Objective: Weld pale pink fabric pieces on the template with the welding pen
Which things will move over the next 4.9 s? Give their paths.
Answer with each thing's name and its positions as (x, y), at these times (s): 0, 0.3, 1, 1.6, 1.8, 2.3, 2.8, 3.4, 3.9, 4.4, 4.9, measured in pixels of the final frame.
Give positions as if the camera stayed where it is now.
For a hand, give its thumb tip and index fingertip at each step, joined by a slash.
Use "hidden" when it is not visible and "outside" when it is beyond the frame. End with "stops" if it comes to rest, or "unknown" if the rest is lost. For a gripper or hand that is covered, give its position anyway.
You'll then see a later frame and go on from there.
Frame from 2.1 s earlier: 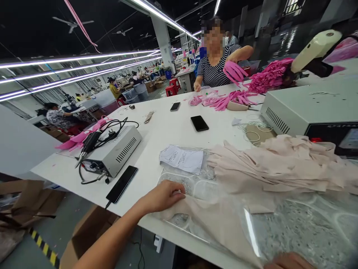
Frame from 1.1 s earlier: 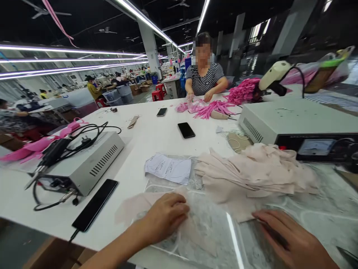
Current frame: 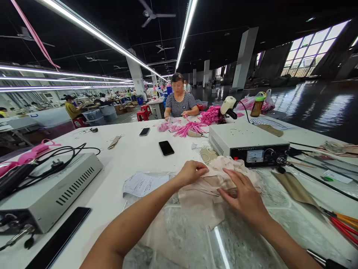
pale pink fabric piece: (213, 178) (213, 178) (221, 247) (226, 249) (229, 247) (229, 242) stops
left hand: (210, 172)/(208, 170) (210, 174)/(208, 170) (193, 241)/(198, 241) (230, 255)/(235, 248) (233, 251)/(240, 243) (238, 245)/(247, 238) stops

